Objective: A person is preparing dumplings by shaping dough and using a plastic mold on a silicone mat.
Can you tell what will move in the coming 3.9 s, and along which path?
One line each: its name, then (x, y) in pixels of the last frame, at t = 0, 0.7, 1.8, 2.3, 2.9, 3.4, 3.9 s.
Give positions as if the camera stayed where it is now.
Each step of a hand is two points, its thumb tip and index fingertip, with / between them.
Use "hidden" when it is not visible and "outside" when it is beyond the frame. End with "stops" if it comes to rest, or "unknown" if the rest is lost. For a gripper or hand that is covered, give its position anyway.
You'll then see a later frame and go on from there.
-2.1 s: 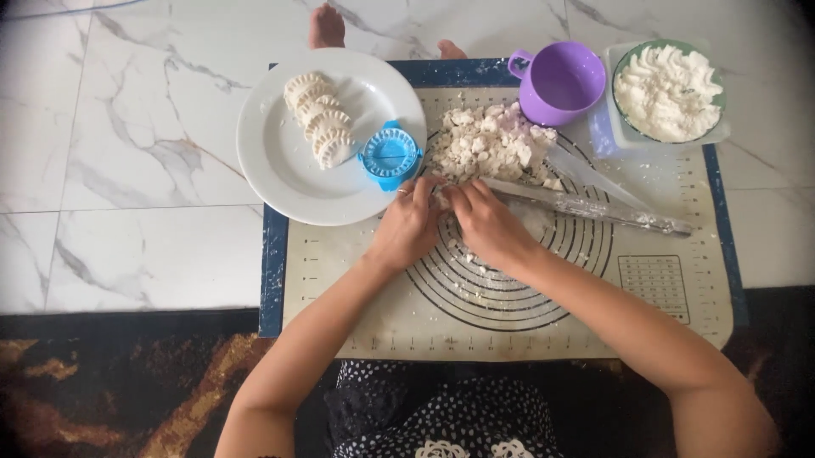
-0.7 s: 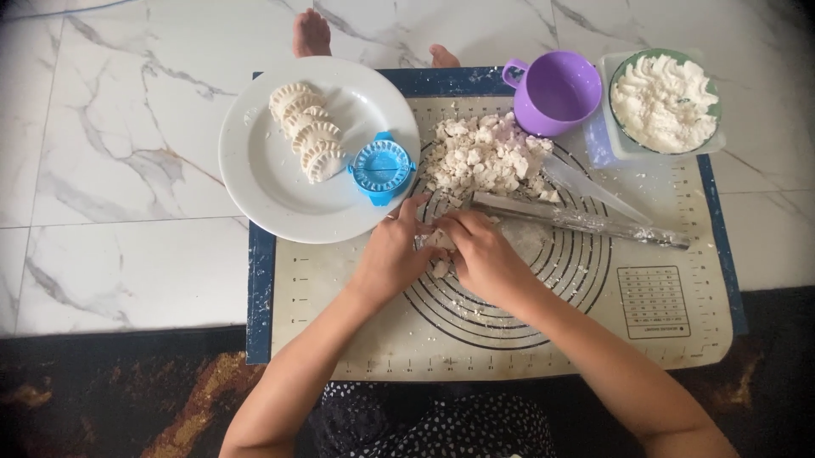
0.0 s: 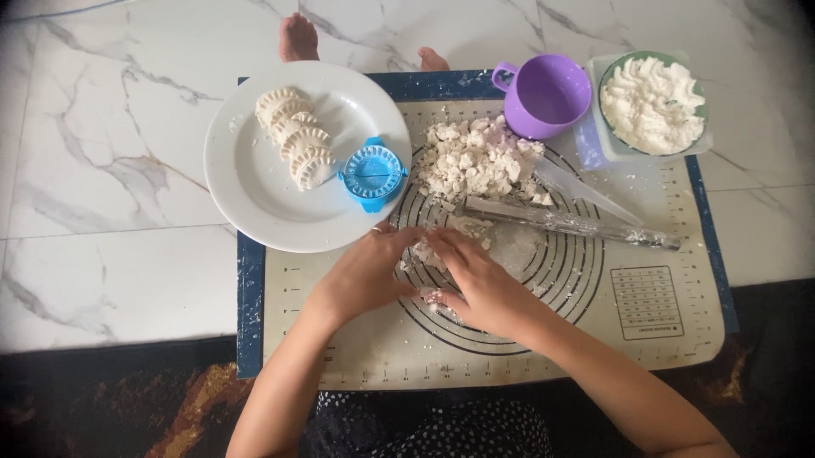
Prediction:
small lump of white dough: (427, 252) (426, 256) (435, 261) (444, 252) (433, 239) (432, 235) (434, 242)
left hand: (409, 298)/(419, 235) (413, 282)/(430, 230) (409, 291)/(426, 237) (432, 258)/(439, 219) (429, 253)/(435, 211) (427, 245)/(431, 213) (431, 250)/(424, 219)
right hand: (436, 295)/(424, 235) (442, 269)/(423, 233) (472, 286)/(433, 248) (464, 259)/(441, 237) (453, 239)/(428, 233) (461, 242)/(433, 225) (475, 260)/(442, 241)

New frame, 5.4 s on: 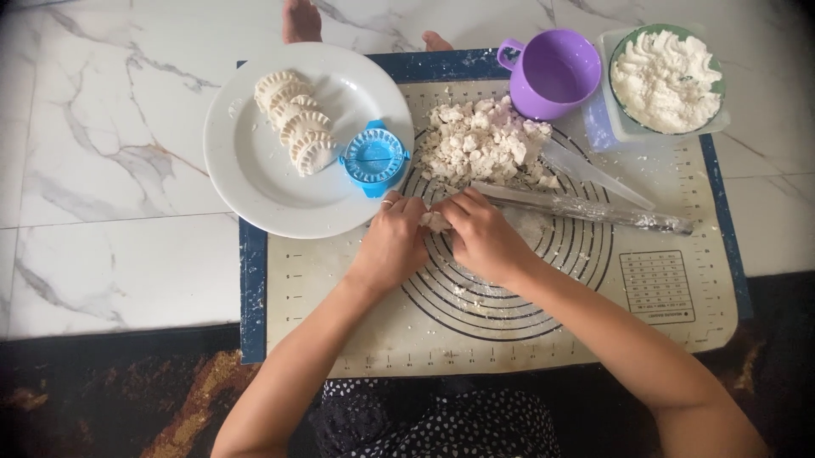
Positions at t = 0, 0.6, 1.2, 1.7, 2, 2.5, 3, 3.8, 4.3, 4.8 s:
small lump of white dough: (434, 221) (424, 228) (432, 229) (434, 222) (435, 216) (427, 221) (440, 227) (450, 219) (446, 233) (425, 197)
left hand: (423, 224)/(422, 217) (428, 245)/(424, 231) (430, 247)/(428, 214) (425, 222)/(429, 215) (426, 216)/(430, 211) (428, 235)/(429, 215) (437, 243)/(433, 206) (440, 229)/(438, 206) (431, 240)/(437, 221) (412, 209)/(417, 183)
right hand: (461, 217)/(434, 210) (465, 244)/(436, 231) (459, 242)/(438, 213) (462, 224)/(433, 209) (463, 212)/(436, 202) (484, 246)/(439, 210) (508, 230)/(494, 250) (508, 228)/(493, 202) (480, 253)/(460, 202) (484, 248)/(473, 230)

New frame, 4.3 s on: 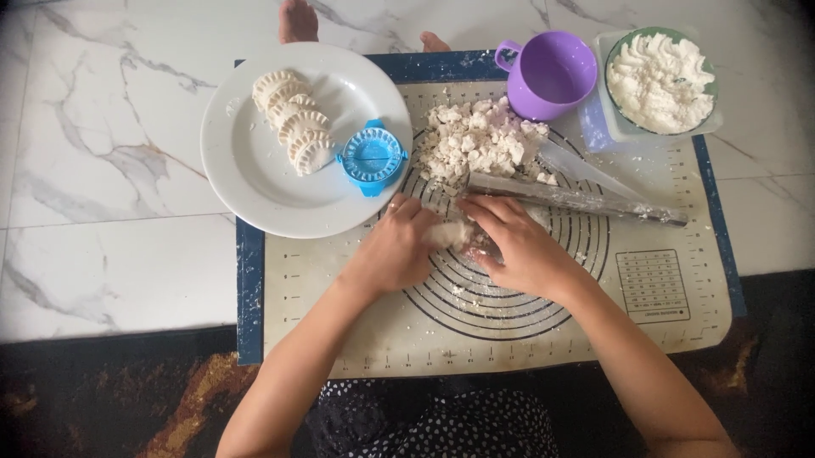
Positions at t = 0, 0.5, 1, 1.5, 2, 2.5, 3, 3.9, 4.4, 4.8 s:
small lump of white dough: (446, 234) (426, 198) (416, 183) (411, 184) (411, 184) (410, 182) stops
left hand: (431, 241)/(437, 223) (413, 210)/(418, 184) (404, 198)/(401, 172) (404, 198)/(401, 172) (403, 197)/(400, 172) (402, 196)/(398, 173) stops
right hand: (481, 253)/(460, 203) (484, 248)/(473, 231) (463, 219)/(441, 197) (456, 227)/(437, 209) (471, 243)/(455, 229) (482, 259)/(467, 251) (423, 233)/(405, 219) (463, 295)/(444, 256) (469, 272)/(449, 267) (436, 279)/(416, 282)

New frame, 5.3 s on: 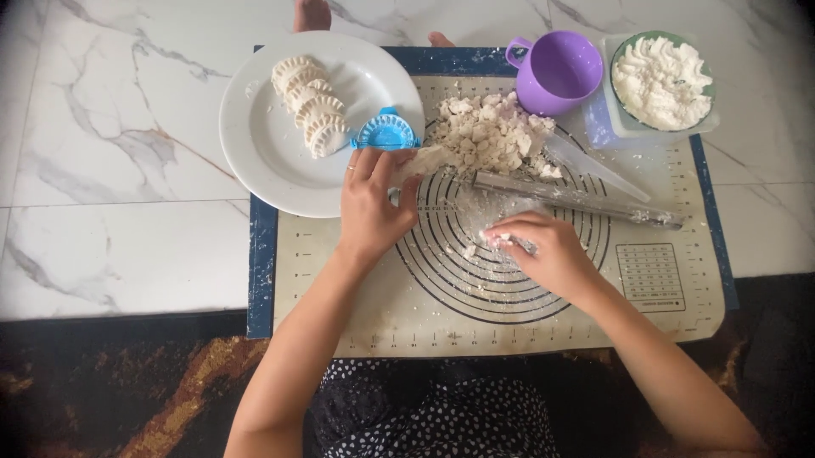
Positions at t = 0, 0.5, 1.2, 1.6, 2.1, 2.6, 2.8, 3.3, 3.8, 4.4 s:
small lump of white dough: (424, 162) (423, 161) (461, 218) (450, 216) (441, 212) (443, 207) (442, 204) (436, 210) (442, 217) (449, 220)
left hand: (413, 174)/(413, 154) (415, 173)/(413, 153) (448, 228)/(460, 209) (442, 232)/(446, 192) (439, 223)/(440, 205) (435, 203)/(426, 206) (436, 202)/(428, 201) (436, 220)/(433, 200) (434, 218)/(436, 201) (427, 237)/(435, 197)
right hand: (504, 243)/(491, 233) (468, 265)/(449, 239) (517, 200)/(503, 174) (472, 226)/(454, 201) (468, 212)/(442, 202) (462, 200)/(443, 195) (463, 198)/(441, 193) (486, 224)/(456, 204) (472, 223)/(461, 220) (490, 202)/(464, 170)

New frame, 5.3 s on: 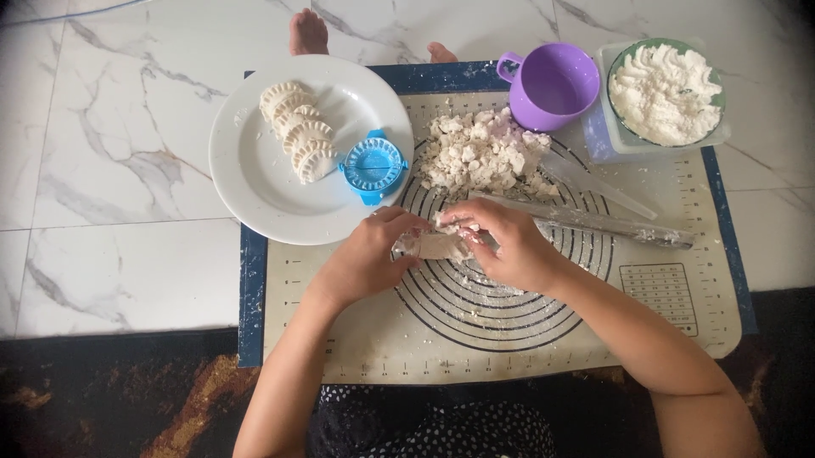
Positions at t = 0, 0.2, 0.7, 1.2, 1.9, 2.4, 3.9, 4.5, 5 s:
small lump of white dough: (436, 244) (431, 245) (428, 245) (434, 243) (443, 239) (447, 239) (418, 229) (428, 221) (428, 230)
left hand: (415, 265)/(428, 226) (416, 271)/(429, 229) (416, 267)/(423, 219) (417, 261)/(424, 215) (418, 234)/(428, 214) (422, 244)/(426, 205) (414, 231)/(411, 218) (409, 230)/(409, 220) (432, 245)/(420, 218)
right hand: (472, 236)/(445, 211) (462, 240)/(446, 224) (461, 250)/(448, 240) (469, 267)/(438, 233) (467, 253)/(446, 227) (468, 254)/(438, 211) (439, 228)/(410, 214) (467, 253)/(422, 172) (455, 215)/(421, 175)

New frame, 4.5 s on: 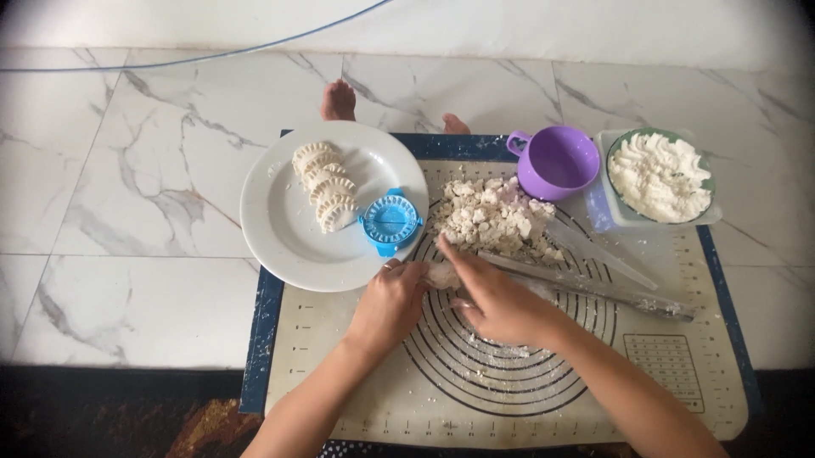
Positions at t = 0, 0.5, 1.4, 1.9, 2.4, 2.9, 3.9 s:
small lump of white dough: (441, 275) (440, 284) (440, 289) (440, 289) (440, 289) (440, 289) (426, 285)
left hand: (421, 282)/(422, 273) (443, 298)/(432, 272) (459, 297)/(445, 259) (449, 276)/(451, 276) (439, 271)/(433, 265) (425, 268)/(431, 267) (421, 285)/(417, 282)
right hand: (476, 308)/(438, 231) (471, 274)/(437, 233) (536, 232)/(446, 213) (534, 244)/(458, 208) (527, 266)/(453, 219) (470, 261)/(461, 250) (451, 287)/(425, 274)

